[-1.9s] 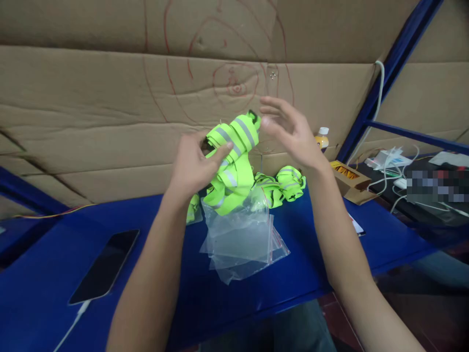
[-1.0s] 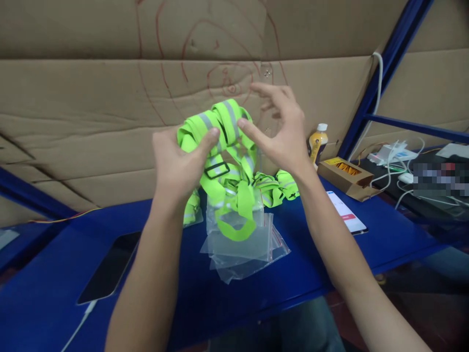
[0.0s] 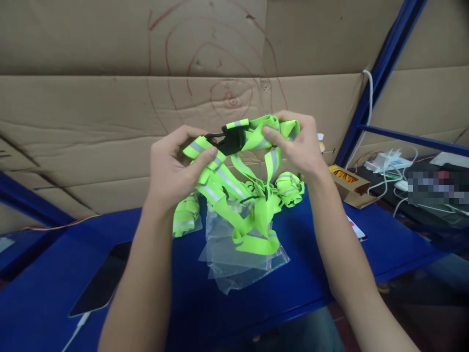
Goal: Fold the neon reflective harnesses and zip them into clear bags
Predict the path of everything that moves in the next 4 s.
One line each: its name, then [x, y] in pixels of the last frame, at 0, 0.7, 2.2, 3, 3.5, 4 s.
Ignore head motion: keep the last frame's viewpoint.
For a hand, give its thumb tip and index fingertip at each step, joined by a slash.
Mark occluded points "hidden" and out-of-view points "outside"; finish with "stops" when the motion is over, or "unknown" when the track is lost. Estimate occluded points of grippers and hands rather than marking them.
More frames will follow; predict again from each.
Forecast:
neon reflective harness: [242, 176] [237, 183] [247, 198] [234, 202] [234, 209] [235, 220]
left hand: [222, 148]/[214, 141] [229, 156]/[224, 141] [245, 161]/[244, 139] unknown
right hand: [257, 127]/[262, 132] [253, 131]/[258, 130] [243, 135]/[247, 138] [352, 106]/[357, 107] unknown

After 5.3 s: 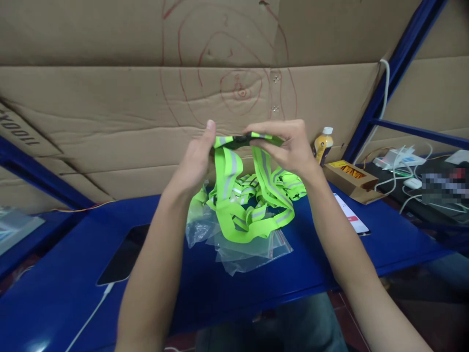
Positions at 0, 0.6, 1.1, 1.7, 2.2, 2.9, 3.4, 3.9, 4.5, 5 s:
neon reflective harness: [248, 191] [245, 188] [243, 191] [245, 176] [235, 162] [227, 173] [235, 154] [238, 153] [233, 142] [235, 170]
left hand: [218, 121]/[229, 144] [241, 153]/[237, 148] [241, 159]/[233, 162] [243, 151]/[241, 152] [239, 164]/[231, 139] [231, 149]/[228, 156] [242, 159]/[234, 138] [235, 139]/[240, 146] [227, 129]/[230, 128] [219, 152]/[231, 147]
right hand: [250, 141]/[243, 136] [245, 168]/[255, 167] [244, 160]/[229, 153] [253, 149]/[247, 147] [247, 173]/[239, 158] [246, 160]/[228, 151] [243, 167]/[238, 153] [251, 155]/[235, 138] [225, 142]/[231, 120] [230, 149]/[230, 152]

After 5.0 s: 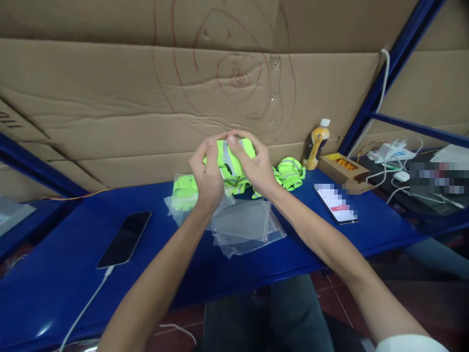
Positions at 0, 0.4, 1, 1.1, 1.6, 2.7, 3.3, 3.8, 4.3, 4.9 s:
neon reflective harness: [232, 158] [249, 181] [260, 176] [262, 176] [253, 182] [240, 194] [239, 189] [231, 195] [223, 202] [215, 205]
clear zip bag: [198, 207] [198, 207] [198, 207] [198, 202] [218, 195] [231, 201] [217, 199] [213, 202] [217, 207] [213, 209]
left hand: [216, 139]/[228, 136] [234, 168]/[245, 159] [238, 187]/[228, 158] [235, 201]/[219, 166] [244, 204]/[233, 163] [246, 213]/[235, 184] [250, 199]/[234, 173] [241, 198]/[236, 181] [238, 201]/[239, 192] [235, 200]/[240, 196]
right hand: [228, 136]/[227, 140] [235, 189]/[241, 165] [253, 179]/[262, 166] [255, 178]/[264, 166] [244, 189]/[253, 172] [236, 200]/[247, 197] [239, 195]/[239, 178] [235, 202]/[233, 193] [238, 201]/[237, 207] [239, 207]/[245, 214]

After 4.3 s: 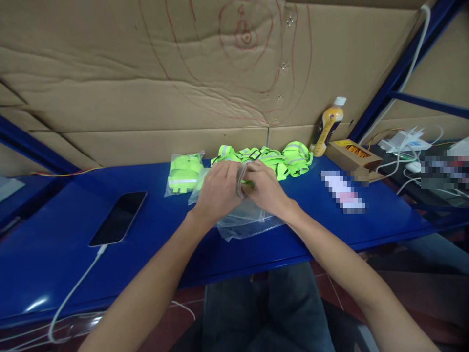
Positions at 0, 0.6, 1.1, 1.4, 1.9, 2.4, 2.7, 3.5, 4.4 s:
neon reflective harness: [224, 184] [214, 186] [226, 173] [258, 194] [234, 191] [237, 186] [234, 185] [244, 181] [245, 187]
clear zip bag: [216, 186] [212, 187] [223, 173] [258, 195] [233, 187] [236, 182] [234, 182] [244, 178] [245, 184]
left hand: [239, 183]/[241, 174] [236, 182]/[242, 178] [257, 184]/[232, 138] [244, 158]/[254, 161] [220, 156]/[231, 162] [245, 167]/[241, 162] [241, 162]/[241, 160] [234, 157]/[233, 160] [248, 169]/[244, 167]
right hand: [240, 183]/[238, 190] [241, 189]/[247, 196] [240, 167]/[237, 172] [259, 150]/[255, 153] [243, 161]/[244, 163] [249, 158]/[251, 158] [249, 159]/[248, 159] [247, 160]/[252, 161] [245, 166]/[246, 171]

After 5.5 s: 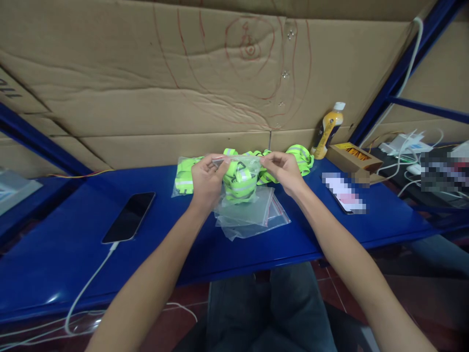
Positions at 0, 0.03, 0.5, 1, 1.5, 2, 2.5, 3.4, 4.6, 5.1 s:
neon reflective harness: [240, 181] [240, 181] [240, 181] [242, 181] [245, 184] [244, 184] [244, 171] [191, 172] [190, 169] [186, 168]
clear zip bag: [240, 178] [240, 178] [240, 178] [242, 179] [244, 182] [244, 182] [244, 167] [191, 172] [190, 169] [186, 168]
left hand: [234, 160]/[228, 160] [234, 160]/[228, 160] [233, 158]/[229, 160] [239, 161]/[237, 161] [247, 167]/[242, 165] [242, 162]/[245, 169] [248, 169]/[238, 155] [198, 167]/[191, 156] [209, 171]/[196, 155] [209, 166]/[202, 152]
right hand: [255, 161]/[261, 164] [256, 160]/[262, 165] [255, 160]/[259, 162] [253, 163]/[257, 165] [247, 168]/[251, 168] [247, 168]/[252, 167] [268, 149]/[269, 146] [254, 165]/[254, 169] [251, 193]/[258, 188] [258, 176]/[252, 163]

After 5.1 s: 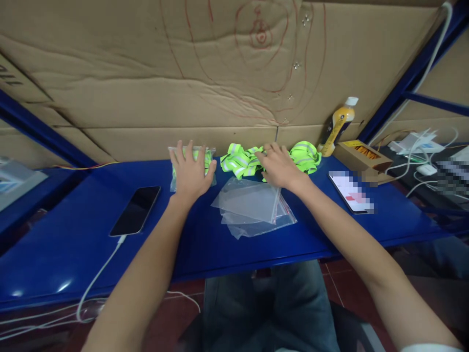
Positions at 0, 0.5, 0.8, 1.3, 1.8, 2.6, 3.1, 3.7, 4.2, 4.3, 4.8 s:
neon reflective harness: [193, 163] [193, 160] [206, 152] stops
clear zip bag: [193, 163] [193, 160] [206, 152] stops
neon reflective harness: [242, 160] [253, 144] [267, 117] [260, 140] [264, 114] [241, 95] [251, 96] [255, 109] [260, 104] [263, 110] [282, 104]
left hand: [215, 162]/[207, 147] [215, 153]/[214, 144] [242, 107]/[241, 96] [253, 116]/[250, 109] [259, 115]/[250, 75] [242, 99]/[235, 82] [247, 85]/[233, 76] [257, 118]/[252, 97] unknown
right hand: [264, 172]/[258, 159] [273, 130]/[264, 127] [283, 92]/[279, 92] [276, 111]/[269, 100] [260, 108]/[273, 86] [255, 107]/[266, 96] [266, 105]/[269, 90] [269, 96]/[264, 82] [289, 73]/[287, 68] [293, 74]/[291, 70] [298, 82]/[297, 71]

